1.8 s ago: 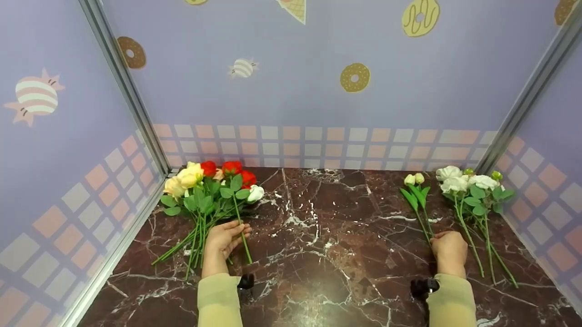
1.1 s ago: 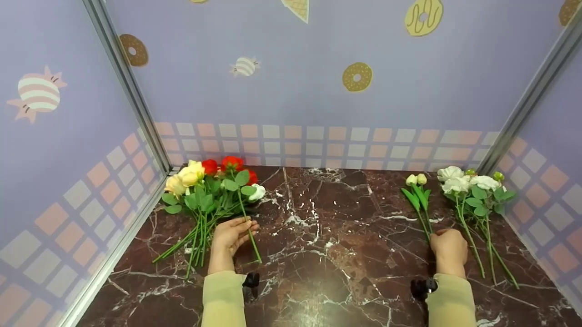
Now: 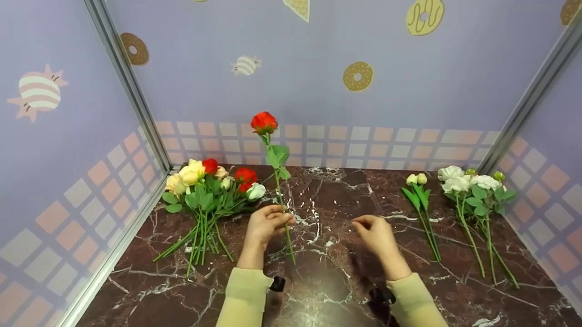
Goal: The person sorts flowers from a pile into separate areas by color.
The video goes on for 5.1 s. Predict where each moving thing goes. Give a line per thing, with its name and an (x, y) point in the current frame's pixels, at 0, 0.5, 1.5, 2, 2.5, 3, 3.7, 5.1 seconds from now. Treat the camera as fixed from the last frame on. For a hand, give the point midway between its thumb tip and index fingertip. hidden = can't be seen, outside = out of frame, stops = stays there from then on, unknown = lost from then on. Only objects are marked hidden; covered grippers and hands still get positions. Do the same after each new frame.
red rose: (276, 176) (296, 177) (317, 177) (340, 181) (363, 186) (373, 193) (379, 200) (378, 200)
red rose: (206, 196) (206, 196) (206, 196) (206, 196) (206, 196) (206, 196) (206, 196) (233, 207)
left hand: (286, 208) (303, 214) (302, 211) (281, 207) (248, 205) (199, 215) (196, 230) (218, 220)
right hand: (349, 219) (313, 235) (319, 235) (343, 230) (369, 233) (381, 241) (386, 246) (388, 248)

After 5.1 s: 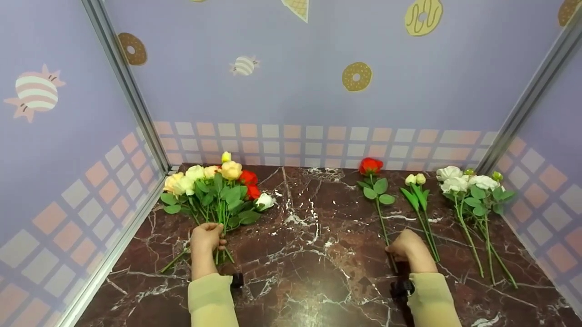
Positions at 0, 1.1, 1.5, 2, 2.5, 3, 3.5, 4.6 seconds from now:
red rose: (232, 207) (247, 178) (252, 180) (277, 181) (299, 183) (303, 180) (329, 174) (388, 196)
left hand: (217, 221) (244, 203) (262, 204) (287, 208) (307, 213) (306, 211) (276, 204) (219, 224)
right hand: (387, 248) (385, 235) (350, 229) (309, 237) (306, 240) (311, 237) (333, 226) (396, 239)

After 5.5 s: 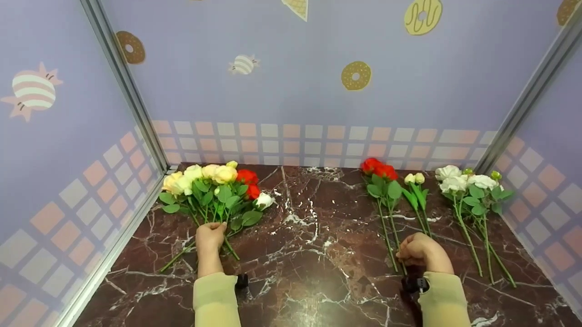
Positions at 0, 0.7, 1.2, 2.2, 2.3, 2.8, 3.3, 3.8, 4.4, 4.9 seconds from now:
white tulip: (218, 203) (223, 205) (230, 203) (276, 189) (284, 190) (305, 196) (307, 198) (323, 190) (367, 184) (401, 189)
left hand: (220, 220) (222, 211) (230, 208) (277, 203) (284, 204) (308, 213) (310, 214) (286, 205) (236, 207) (235, 215)
right hand: (397, 250) (391, 247) (391, 247) (340, 226) (330, 229) (305, 241) (308, 241) (325, 231) (368, 219) (398, 217)

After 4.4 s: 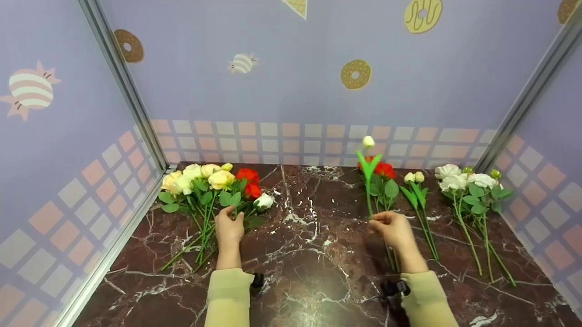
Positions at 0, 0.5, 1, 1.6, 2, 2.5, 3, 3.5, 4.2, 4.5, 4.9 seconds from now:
white tulip: (367, 183) (401, 188) (418, 199) (416, 209) stops
pale yellow rose: (235, 204) (235, 204) (237, 203) (238, 199) (242, 196) (247, 189) (266, 184) (299, 187) (306, 191) (319, 192) (335, 194)
left hand: (236, 206) (234, 214) (237, 210) (240, 208) (244, 206) (252, 204) (272, 203) (304, 211) (311, 217) (290, 211) (250, 211)
right hand: (368, 218) (398, 216) (418, 225) (420, 232) (420, 232) (396, 214) (349, 222) (311, 234) (310, 241) (318, 236) (331, 233)

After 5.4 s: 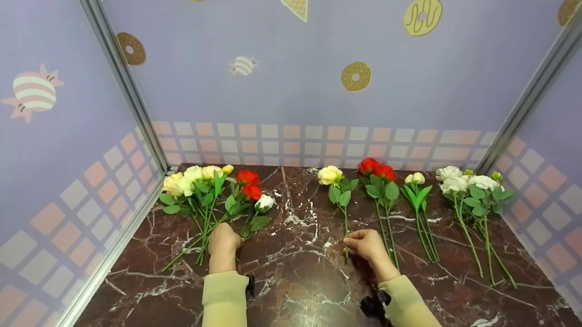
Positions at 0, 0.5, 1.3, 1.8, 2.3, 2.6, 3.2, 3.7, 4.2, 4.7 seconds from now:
white rose with dark stem: (248, 231) (248, 229) (261, 204) (274, 198) (293, 202) (297, 204) (299, 205) (308, 201) (324, 190) (362, 181)
left hand: (235, 233) (231, 235) (259, 220) (282, 211) (297, 215) (304, 216) (305, 217) (272, 207) (219, 212) (210, 225)
right hand: (341, 236) (344, 237) (347, 238) (348, 239) (332, 233) (308, 239) (306, 243) (313, 237) (330, 226) (361, 212)

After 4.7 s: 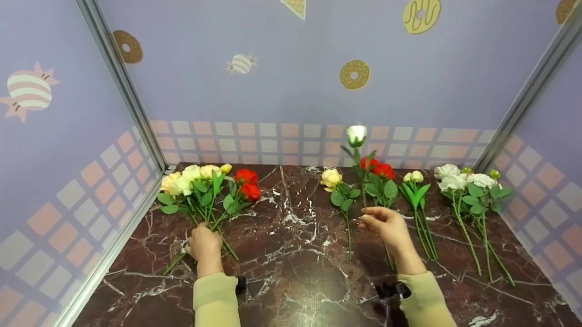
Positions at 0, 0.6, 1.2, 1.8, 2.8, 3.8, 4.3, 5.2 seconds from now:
white rose with dark stem: (361, 180) (412, 181) (470, 203) (468, 220) (462, 223) stops
yellow tulip: (212, 200) (215, 201) (218, 201) (222, 201) (228, 195) (277, 171) (333, 179) (359, 193)
left hand: (209, 224) (208, 227) (212, 226) (214, 222) (223, 215) (272, 204) (314, 219) (331, 236)
right hand: (360, 210) (404, 206) (465, 229) (475, 255) (473, 239) (373, 207) (339, 213) (342, 211)

